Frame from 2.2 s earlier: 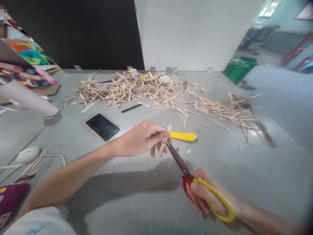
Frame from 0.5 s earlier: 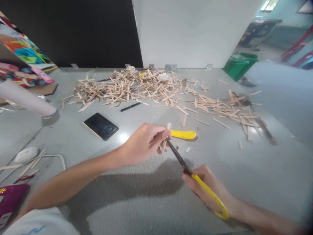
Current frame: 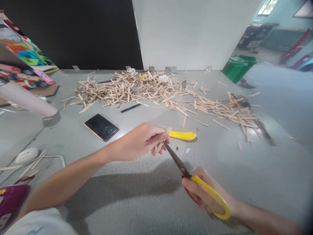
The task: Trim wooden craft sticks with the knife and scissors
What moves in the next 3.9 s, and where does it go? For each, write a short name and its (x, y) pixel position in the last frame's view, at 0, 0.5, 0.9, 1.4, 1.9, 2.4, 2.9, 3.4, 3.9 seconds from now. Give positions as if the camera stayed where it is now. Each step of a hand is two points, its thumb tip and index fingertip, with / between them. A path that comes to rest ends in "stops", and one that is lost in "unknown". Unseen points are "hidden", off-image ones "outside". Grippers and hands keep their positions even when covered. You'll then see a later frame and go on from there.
scissors with yellow and red handles: (190, 177) (193, 172) (195, 171) (194, 166) (193, 175) (193, 179) (193, 178) (195, 176) (193, 179)
wooden craft stick: (164, 140) (168, 130) (170, 129) (166, 135) (165, 126) (168, 133) (169, 136) (168, 135) (165, 139)
left hand: (170, 134)/(166, 148) (169, 139)/(171, 143) (164, 129)/(167, 136) (167, 135)/(168, 141) (173, 135)/(166, 139) (174, 148)/(173, 143) (174, 149)/(174, 142) (175, 149)/(175, 140) (168, 132)/(171, 146)
right hand: (178, 178)/(200, 203) (188, 175)/(195, 196) (187, 172)/(195, 193) (184, 168)/(194, 186) (184, 177)/(190, 192) (191, 186)/(190, 192) (182, 182)/(196, 202) (179, 180)/(198, 200) (185, 184)/(191, 188)

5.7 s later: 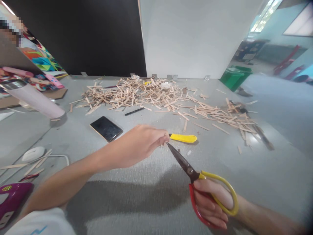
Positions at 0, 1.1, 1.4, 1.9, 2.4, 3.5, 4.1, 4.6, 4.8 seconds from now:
scissors with yellow and red handles: (195, 176) (197, 176) (194, 180) (190, 178) (192, 169) (196, 159) (198, 160) (197, 165) (197, 166)
wooden craft stick: hidden (170, 138) (167, 141) (164, 147) hidden (172, 121) (173, 124) (174, 126) (175, 128)
right hand: (192, 184)/(213, 208) (189, 184)/(207, 207) (190, 187)/(203, 213) (181, 184)/(198, 195) (188, 172)/(208, 197) (197, 155)/(192, 183) (200, 156)/(200, 191) (200, 163)/(194, 195) (199, 165)/(194, 197)

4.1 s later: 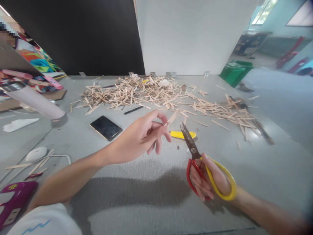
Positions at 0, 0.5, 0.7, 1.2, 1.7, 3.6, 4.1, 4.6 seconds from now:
scissors with yellow and red handles: (197, 156) (196, 161) (195, 162) (195, 168) (192, 171) (183, 160) stops
wooden craft stick: (170, 121) (171, 123) (172, 125) (168, 130) (166, 136) (166, 129) stops
black smartphone: (106, 128) (106, 128) (106, 128) (106, 128) (106, 128) hidden hidden (95, 116)
left hand: (168, 127)/(164, 128) (168, 127)/(167, 129) (166, 128)/(169, 130) (162, 127)/(161, 132) (162, 132)/(160, 139) unknown
right hand: (199, 152)/(199, 185) (199, 158)/(193, 190) (197, 160)/(193, 191) (199, 169)/(194, 199) (192, 177)/(196, 201) (173, 165)/(188, 179) (174, 161)/(186, 179) (175, 161)/(187, 181)

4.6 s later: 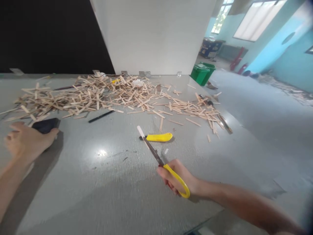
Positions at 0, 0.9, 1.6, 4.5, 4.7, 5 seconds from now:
scissors with yellow and red handles: (163, 165) (165, 175) (167, 174) (160, 169) stops
wooden craft stick: (143, 136) (141, 146) (140, 147) (135, 140) stops
black smartphone: (43, 129) (35, 140) (35, 140) hidden (37, 137) (37, 138)
left hand: (58, 130)/(10, 124) (141, 150)/(147, 138) (139, 155)/(148, 142) unknown
right hand: (153, 168)/(167, 185) (155, 179)/(175, 194) (158, 178)/(184, 199) (152, 175)/(169, 190) stops

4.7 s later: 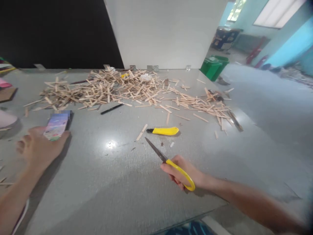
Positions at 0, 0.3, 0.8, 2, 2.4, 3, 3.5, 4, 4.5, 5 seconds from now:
black smartphone: (58, 125) (58, 127) (57, 127) (57, 127) (54, 128) (57, 125) (61, 128) (91, 136) stops
left hand: (71, 133)/(42, 129) (69, 134)/(41, 133) (68, 133)/(41, 131) (68, 134)/(47, 133) (88, 133)/(78, 127) (82, 135)/(57, 128) (69, 137)/(59, 134) (100, 146)/(81, 136) (101, 146)/(85, 131) (102, 146)/(87, 130)

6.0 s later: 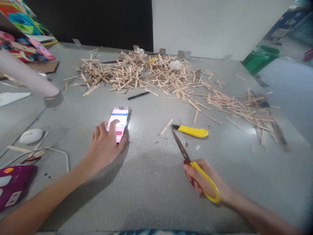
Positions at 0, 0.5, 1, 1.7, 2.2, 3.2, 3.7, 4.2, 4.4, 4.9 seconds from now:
scissors with yellow and red handles: (190, 163) (188, 162) (190, 159) (195, 153) (200, 169) (200, 173) stops
wooden craft stick: (167, 127) (167, 127) (167, 127) (186, 93) (194, 113) (200, 134) (204, 137) (201, 134) (198, 134) (190, 132)
black smartphone: (117, 125) (92, 107) (90, 110) stops
left hand: (123, 134)/(117, 121) (113, 113)/(95, 99) (164, 130)/(160, 131) (177, 107)/(179, 108) (178, 120)/(180, 125) (194, 137)/(190, 138) (201, 124)/(193, 138) (194, 125)/(184, 142) (189, 126)/(181, 143) (184, 126)/(173, 142)
right hand: (180, 163)/(193, 182) (178, 164)/(192, 181) (180, 164)/(194, 177) (186, 161)/(191, 175) (194, 177)/(198, 186) (195, 179)/(193, 190) (187, 175)/(196, 191) unknown

